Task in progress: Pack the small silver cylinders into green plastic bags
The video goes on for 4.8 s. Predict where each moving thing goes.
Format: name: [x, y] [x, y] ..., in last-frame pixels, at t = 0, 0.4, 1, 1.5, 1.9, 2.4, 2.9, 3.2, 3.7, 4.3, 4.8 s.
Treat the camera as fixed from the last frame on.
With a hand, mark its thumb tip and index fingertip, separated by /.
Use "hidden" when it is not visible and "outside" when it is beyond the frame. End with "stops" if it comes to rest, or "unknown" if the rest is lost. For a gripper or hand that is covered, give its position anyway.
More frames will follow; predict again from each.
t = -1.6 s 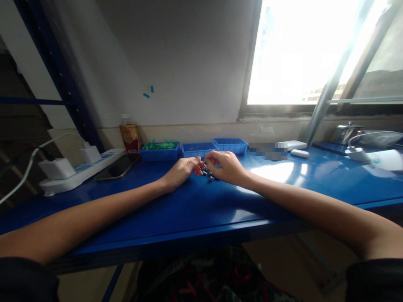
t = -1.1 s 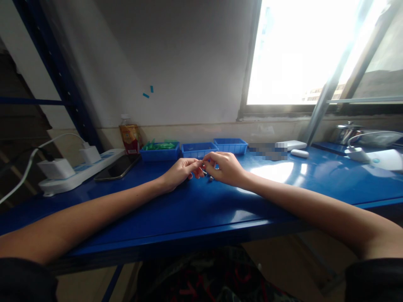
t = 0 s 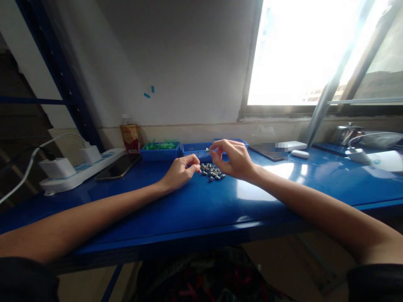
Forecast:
left hand: [199, 164]/[199, 170] [200, 178]/[201, 184] [202, 177]/[205, 174] [203, 176]/[202, 174] [205, 168]/[203, 171] [203, 169]/[205, 165] [203, 165]/[202, 171] [202, 164]/[202, 170] [202, 170]/[202, 167] stops
right hand: [211, 155]/[210, 152] [227, 149]/[231, 145] [208, 173]/[204, 171] [209, 175]/[209, 171] [207, 172]/[205, 167] [206, 166]/[207, 168] [205, 168]/[205, 165] [206, 165]/[206, 166] [206, 166]/[206, 168] [206, 166]/[206, 166] [206, 169]/[204, 165]

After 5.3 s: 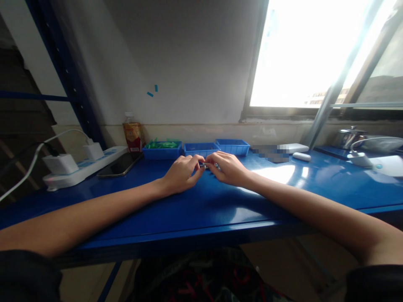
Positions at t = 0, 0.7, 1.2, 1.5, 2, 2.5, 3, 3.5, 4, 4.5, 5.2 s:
small silver cylinder: [204, 165] [205, 165] [204, 164] [205, 164] [226, 135] hidden hidden hidden hidden hidden hidden
left hand: [204, 169]/[204, 164] [204, 167]/[202, 165] [203, 169]/[203, 162] [203, 166]/[202, 163] [203, 172]/[206, 162] [200, 173]/[203, 172] [202, 172]/[203, 171] stops
right hand: [207, 165]/[206, 165] [207, 169]/[205, 164] [207, 166]/[207, 166] [207, 167]/[204, 161] [229, 137]/[232, 129] [209, 168]/[205, 167] [208, 174]/[206, 169] [206, 172]/[206, 170] [207, 172]/[207, 170] [208, 172]/[207, 169] [207, 171]/[210, 173]

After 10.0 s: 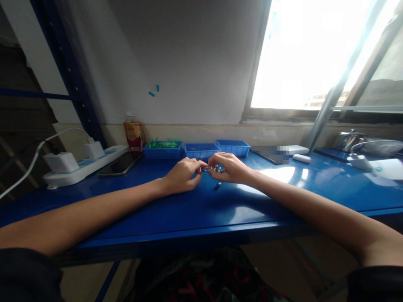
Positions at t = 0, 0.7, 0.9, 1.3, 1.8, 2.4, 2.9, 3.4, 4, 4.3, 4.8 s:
small silver cylinder: [206, 169] [206, 167] [207, 169] [207, 167] [206, 167] [206, 168] [233, 123] hidden hidden hidden hidden
small silver cylinder: hidden hidden hidden hidden hidden hidden hidden [202, 170] [205, 162] stops
left hand: [203, 173]/[208, 170] [205, 170]/[205, 168] [205, 171]/[207, 169] [202, 169]/[208, 168] [205, 171]/[205, 169] [204, 171]/[208, 171] [204, 175]/[209, 166] [203, 174]/[204, 170] [208, 163]/[207, 162] [209, 162]/[209, 165] [205, 161]/[207, 165]
right hand: [209, 172]/[211, 169] [208, 171]/[207, 168] [208, 171]/[207, 169] [210, 171]/[210, 168] [207, 173]/[207, 167] [206, 172]/[209, 169] [234, 128]/[237, 123] [227, 155]/[223, 156] [207, 167]/[207, 162] stops

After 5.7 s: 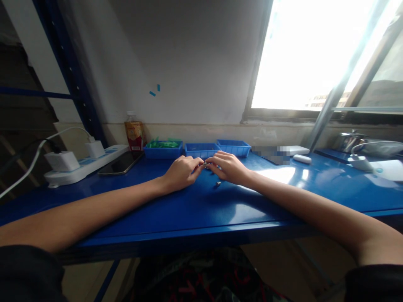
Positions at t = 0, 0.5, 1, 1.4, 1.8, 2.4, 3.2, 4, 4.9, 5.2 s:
small silver cylinder: [205, 164] [205, 165] [205, 165] [205, 165] [205, 165] [204, 164] [204, 164] [203, 167] [204, 164] [212, 148]
left hand: [204, 167]/[203, 167] [202, 170]/[204, 173] [201, 170]/[203, 175] [202, 169]/[203, 173] [202, 170]/[203, 175] [203, 165]/[202, 175] [202, 164]/[202, 165] [201, 169]/[205, 170] [205, 165]/[204, 167] [205, 169]/[206, 167]
right hand: [208, 167]/[205, 165] [206, 169]/[206, 170] [207, 168]/[206, 170] [207, 167]/[205, 168] [207, 168]/[205, 172] [208, 169]/[205, 164] [209, 165]/[206, 168] [205, 174]/[206, 174] [206, 168]/[205, 167] [215, 150]/[212, 149]

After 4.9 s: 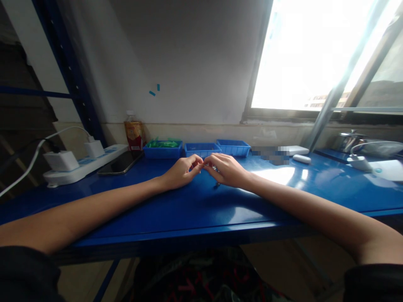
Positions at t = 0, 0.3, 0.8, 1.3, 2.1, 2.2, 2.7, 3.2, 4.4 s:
small silver cylinder: [203, 164] [211, 148] hidden hidden hidden hidden hidden hidden hidden
small silver cylinder: [216, 186] [216, 186] [216, 186] [215, 185] [206, 162] [205, 164] stops
left hand: [205, 165]/[203, 167] [204, 169]/[205, 167] [213, 184]/[219, 179] [212, 187]/[221, 189] [208, 164]/[206, 165] [207, 161]/[206, 165] [207, 162]/[204, 175] [205, 159]/[205, 169] [208, 169]/[205, 157]
right hand: [206, 168]/[205, 167] [215, 150]/[212, 149] [217, 165]/[216, 168] [212, 165]/[210, 166] [208, 168]/[207, 167] [207, 167]/[207, 167] [207, 169]/[206, 169] [208, 163]/[205, 163] [205, 167]/[209, 170]

